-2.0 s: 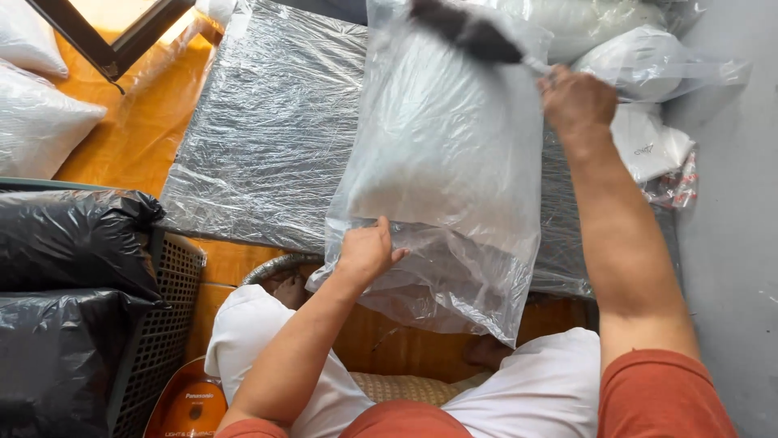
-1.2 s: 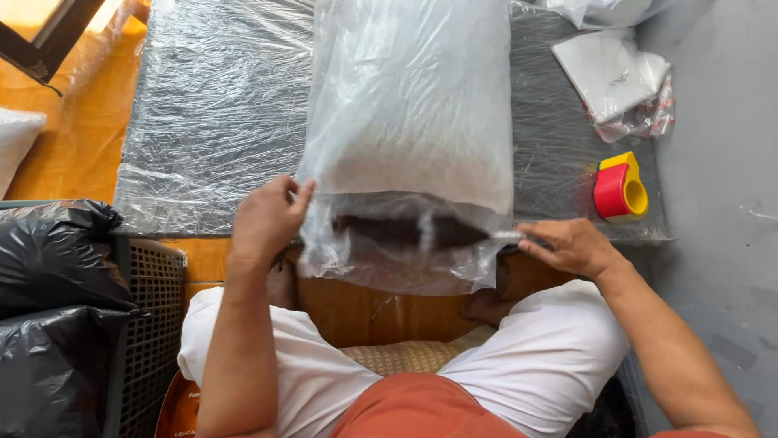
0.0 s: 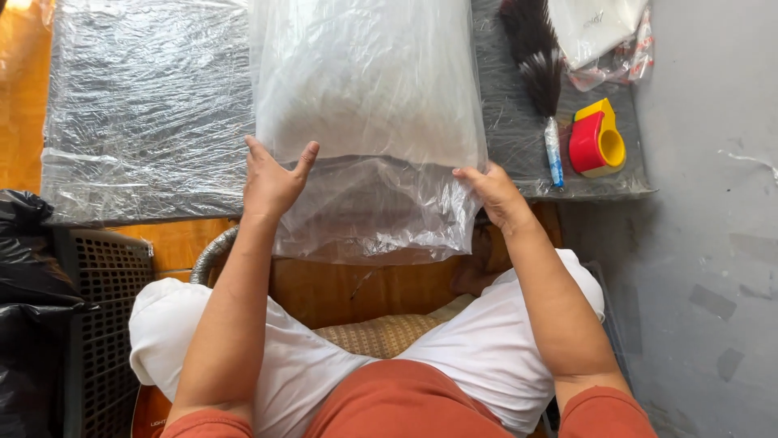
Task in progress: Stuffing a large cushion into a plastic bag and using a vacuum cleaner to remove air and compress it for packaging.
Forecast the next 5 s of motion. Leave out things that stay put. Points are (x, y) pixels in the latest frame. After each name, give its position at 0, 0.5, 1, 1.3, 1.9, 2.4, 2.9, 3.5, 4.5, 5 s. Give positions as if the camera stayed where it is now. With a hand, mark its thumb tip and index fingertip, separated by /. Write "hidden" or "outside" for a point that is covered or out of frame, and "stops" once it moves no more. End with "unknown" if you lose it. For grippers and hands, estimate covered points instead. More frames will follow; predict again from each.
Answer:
white cushion in clear plastic bag: (368, 109) (369, 58) (323, 66) (344, 78) (357, 105) (357, 110) (358, 116) (358, 122) (355, 111) (360, 110)
dark feather duster: (543, 85) (543, 85) (543, 85) (543, 85) (543, 85) (534, 85) (382, 139) (426, 64) outside outside
left hand: (315, 143)/(246, 138) (331, 127)/(307, 152) (290, 203)/(287, 160) (315, 188)/(359, 165) (331, 200)/(314, 197) (335, 205)/(299, 202) (336, 222)/(256, 193) (331, 226)/(268, 193) (328, 216)/(281, 192) (336, 223)/(282, 191)
right hand: (456, 174)/(463, 159) (426, 158)/(432, 133) (274, 200)/(271, 163) (322, 219)/(327, 176) (482, 125)/(451, 147) (535, 147)/(559, 140) (451, 181)/(466, 176) (459, 153)/(475, 142) (440, 18)/(444, 2) (514, 37)/(521, 32)

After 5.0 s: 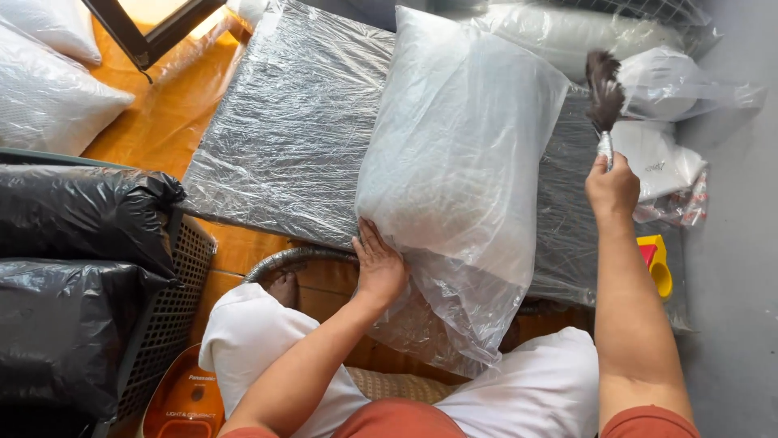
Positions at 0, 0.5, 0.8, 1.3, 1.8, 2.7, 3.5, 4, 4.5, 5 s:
white cushion in clear plastic bag: (459, 180) (459, 181) (459, 181) (470, 181) (461, 171) (470, 180) (474, 190) (460, 191) (457, 192) (467, 194)
dark feather duster: (605, 103) (468, 255) (459, 288) (591, 170) (591, 189) stops
left hand: (406, 266)/(373, 226) (398, 273)/(366, 235) (321, 184)/(310, 183) (407, 213)/(360, 185) (406, 213)/(368, 186) (449, 250)/(458, 243) (461, 273)/(459, 245) (417, 246)/(391, 236) (366, 242)/(362, 222) (441, 283)/(430, 280)
right hand: (600, 158)/(605, 156) (536, 289)/(532, 281) (532, 293)/(535, 283) (593, 231)/(600, 230) (502, 240)/(510, 236) (534, 276)/(558, 262) (485, 290)/(502, 274) (520, 298)/(508, 293) (523, 299)/(517, 306) (570, 288)/(575, 270)

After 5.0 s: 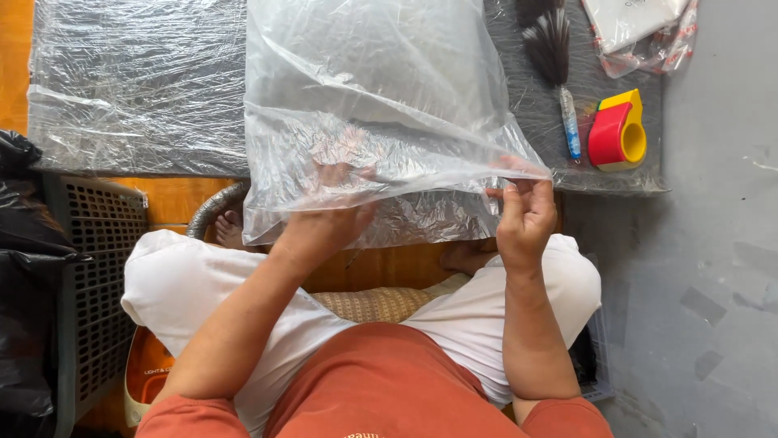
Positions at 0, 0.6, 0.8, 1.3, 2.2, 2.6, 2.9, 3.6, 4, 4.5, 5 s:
white cushion in clear plastic bag: (377, 85) (367, 84) (371, 86) (370, 91) (365, 83) (365, 81) (364, 73) (353, 72) (344, 77) (362, 43) outside
left hand: (371, 202)/(358, 200) (387, 201)/(383, 202) (375, 195)/(389, 183) (292, 159)/(290, 159) (318, 184)/(279, 161) (313, 184)/(256, 156) (295, 181)/(272, 162) (287, 182)/(278, 183) (298, 260)/(303, 258) (281, 91)/(277, 105) (463, 98)/(474, 62)
right hand: (509, 184)/(513, 162) (468, 181)/(479, 164) (481, 169)/(476, 158) (474, 175)/(500, 146) (476, 165)/(494, 151) (490, 163)/(494, 150) (481, 162)/(497, 150) (442, 181)/(460, 157) (435, 251)/(426, 247) (401, 131)/(462, 93) (406, 118)/(415, 127)

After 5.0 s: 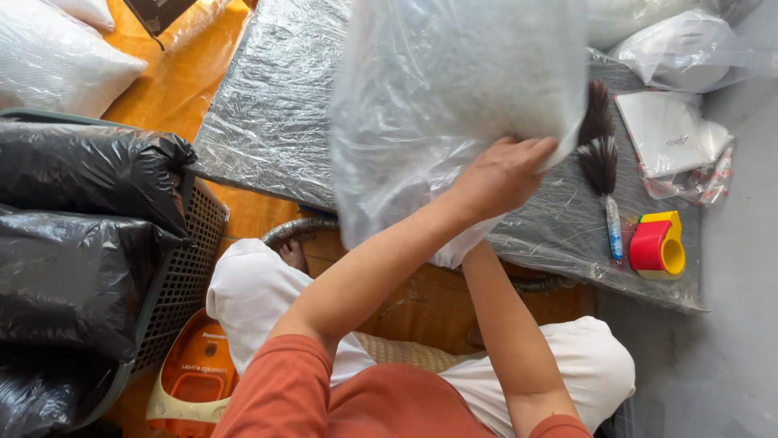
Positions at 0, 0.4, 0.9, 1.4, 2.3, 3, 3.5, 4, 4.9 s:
white cushion in clear plastic bag: (456, 97) (394, 134) (426, 148) (427, 146) (399, 129) (410, 138) (408, 144) (409, 148) (400, 141)
dark feather duster: (601, 164) (601, 164) (601, 164) (601, 164) (601, 164) (601, 164) (601, 164) (601, 164) (584, 151)
left hand: (532, 177)/(546, 152) (487, 220)/(498, 195) (463, 299)/(452, 287) (471, 330)/(494, 317) (388, 183)/(382, 189) (397, 206)/(394, 216) (370, 229)/(368, 230) (385, 269)/(386, 261) (321, 217)/(286, 227)
right hand: (472, 189)/(476, 197) (501, 208)/(478, 199) (554, 226)/(535, 227) (485, 281)/(511, 253) (476, 230)/(491, 228) (484, 240)/(508, 233) (472, 251)/(476, 240) (454, 273)/(462, 235) (594, 210)/(607, 204)

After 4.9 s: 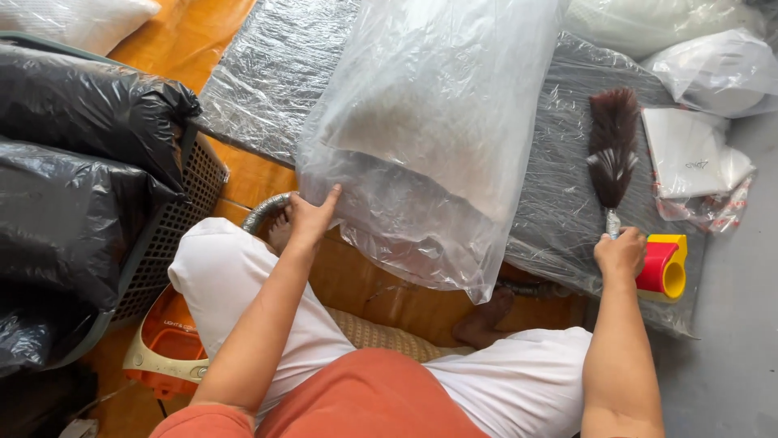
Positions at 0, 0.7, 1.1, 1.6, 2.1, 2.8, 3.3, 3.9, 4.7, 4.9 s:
white cushion in clear plastic bag: (432, 128) (431, 130) (429, 125) (433, 120) (430, 125) (453, 122) (453, 117) (468, 144) (494, 143) (502, 139)
dark feather duster: (611, 174) (502, 123) (496, 32) (405, 19) (532, 114) (607, 119) (621, 159) (634, 176) stops
left hand: (339, 190)/(302, 193) (331, 198)/(330, 196) (334, 203)/(333, 203) (327, 206)/(331, 202) (322, 193)/(318, 200) (374, 121)/(340, 106) (387, 121)/(347, 123) (415, 119)/(400, 123) (508, 291)/(487, 267) (535, 263)/(517, 243)
right hand: (609, 234)/(623, 231) (518, 214)/(522, 190) (506, 108)/(519, 89) (498, 19)/(511, 7) (549, 187)/(548, 179) (560, 197)/(565, 189) (589, 212)/(603, 219) (539, 194)/(528, 197) (574, 271)/(568, 266) (575, 273)/(573, 267)

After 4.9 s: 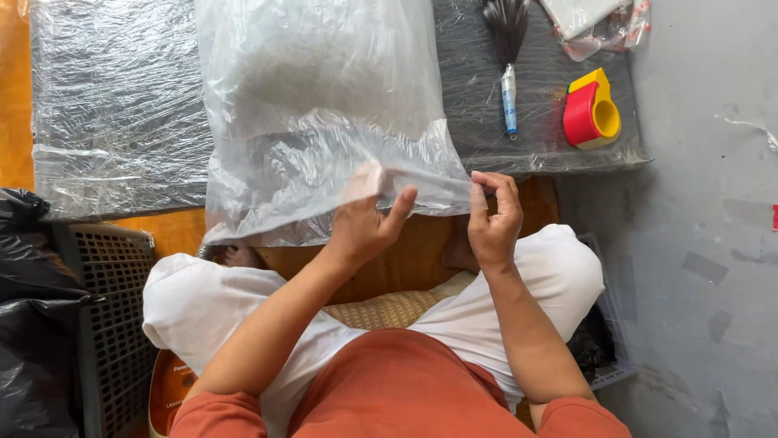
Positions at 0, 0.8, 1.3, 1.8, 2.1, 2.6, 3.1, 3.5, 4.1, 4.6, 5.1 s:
white cushion in clear plastic bag: (326, 85) (327, 96) (328, 95) (337, 99) (339, 109) (327, 94) (312, 88) (314, 101) (313, 101) (309, 101) (306, 102)
gray vacuum hose with nozzle: (207, 252) (207, 252) (207, 252) (207, 252) (207, 252) (207, 252) (207, 252) (302, 248) (452, 242) (439, 225) (440, 222)
left hand: (424, 200)/(406, 184) (402, 192)/(394, 197) (393, 200)/(383, 195) (401, 197)/(398, 205) (405, 198)/(398, 185) (401, 188)/(387, 182) (402, 187)/(388, 182) (398, 183)/(388, 187) (392, 187)/(387, 183) (395, 196)/(377, 176) (396, 190)/(384, 183)
right hand: (476, 183)/(472, 177) (439, 225)/(464, 217) (443, 187)/(452, 177) (434, 181)/(446, 176) (447, 199)/(455, 207) (519, 182)/(524, 176) (499, 177)/(524, 173) (469, 226)/(483, 219) (445, 267)/(445, 246) (426, 240)/(427, 203) (421, 235)/(430, 200)

